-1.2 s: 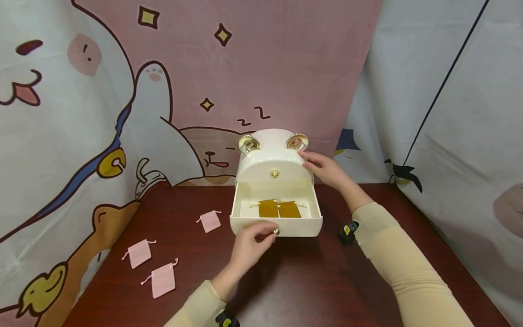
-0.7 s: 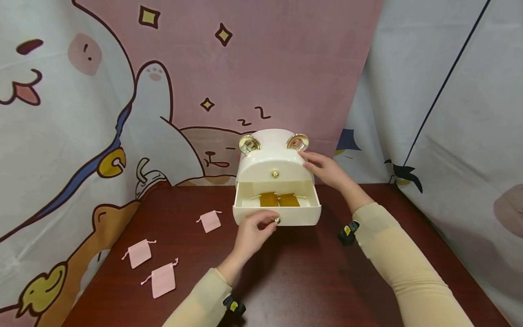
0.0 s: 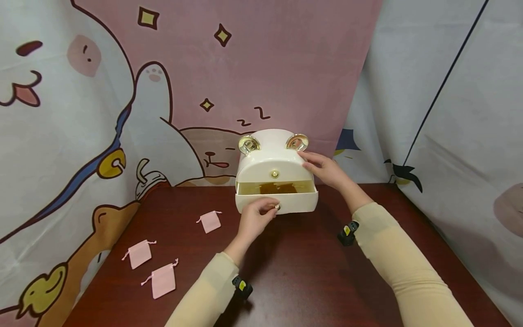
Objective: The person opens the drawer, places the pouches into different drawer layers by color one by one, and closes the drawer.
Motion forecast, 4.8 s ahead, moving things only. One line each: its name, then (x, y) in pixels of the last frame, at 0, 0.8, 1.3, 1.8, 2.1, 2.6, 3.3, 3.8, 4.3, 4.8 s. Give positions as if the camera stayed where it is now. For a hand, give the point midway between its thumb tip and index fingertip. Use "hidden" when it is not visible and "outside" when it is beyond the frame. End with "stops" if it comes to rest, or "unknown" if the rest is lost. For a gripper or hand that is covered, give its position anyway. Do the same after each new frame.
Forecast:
left hand: (284, 207) (283, 197) (283, 194) (282, 193) (283, 197) (285, 211) (283, 212) (283, 211) (283, 211) (283, 216)

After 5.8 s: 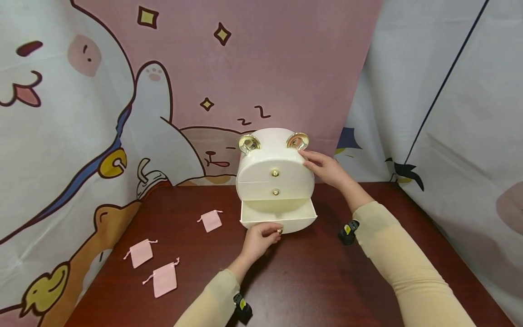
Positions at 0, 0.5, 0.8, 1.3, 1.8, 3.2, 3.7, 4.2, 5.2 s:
cream curved drawer with gold knob: (278, 217) (279, 221) (279, 224) (280, 227) stops
left hand: (286, 232) (286, 239) (287, 245) (288, 250) (288, 254) (254, 242) (219, 242) (188, 248) (175, 260)

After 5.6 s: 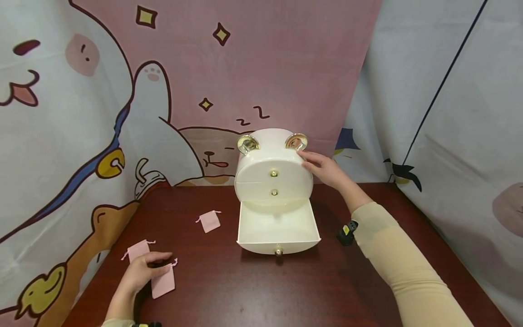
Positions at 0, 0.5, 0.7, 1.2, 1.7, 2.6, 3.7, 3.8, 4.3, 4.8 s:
pink drawstring pouch: (163, 282) (163, 281) (163, 281) (178, 270) (196, 255) (240, 226) (284, 218) (286, 219) (284, 234) (284, 234)
left hand: (176, 263) (175, 268) (175, 268) (188, 255) (206, 240) (254, 211) (298, 203) (299, 203) (294, 207) (276, 210)

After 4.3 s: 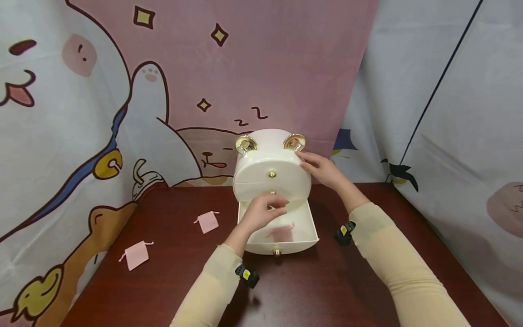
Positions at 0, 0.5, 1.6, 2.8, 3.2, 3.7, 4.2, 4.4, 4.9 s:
left hand: (292, 207) (274, 210) (231, 213) (213, 211) (212, 214) (211, 215) (211, 218) (211, 219) (213, 215)

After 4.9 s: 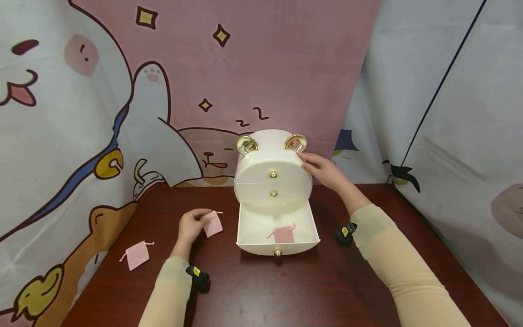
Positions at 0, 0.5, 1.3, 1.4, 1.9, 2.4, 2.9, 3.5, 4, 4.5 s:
pink drawstring pouch: (212, 223) (220, 215) (246, 213) (250, 214) (259, 224) (262, 236) stops
left hand: (214, 215) (222, 207) (251, 203) (255, 205) (266, 213) (265, 211) (251, 211) (223, 214) (200, 218) (174, 222)

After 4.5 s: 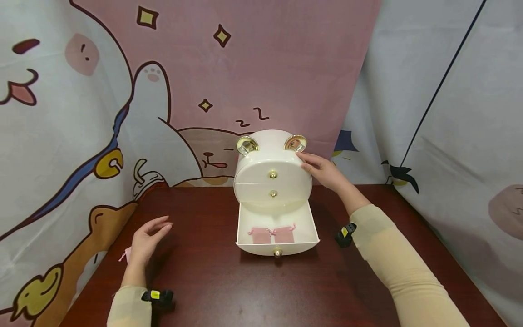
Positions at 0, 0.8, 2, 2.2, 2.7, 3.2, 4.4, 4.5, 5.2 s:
pink drawstring pouch: (128, 253) (128, 253) (128, 253) (140, 255) (140, 255) (141, 259) (191, 232) (195, 232) (236, 223)
left hand: (173, 222) (142, 230) (142, 244) (143, 244) (144, 245) (144, 248) (192, 219) (196, 218) (242, 207)

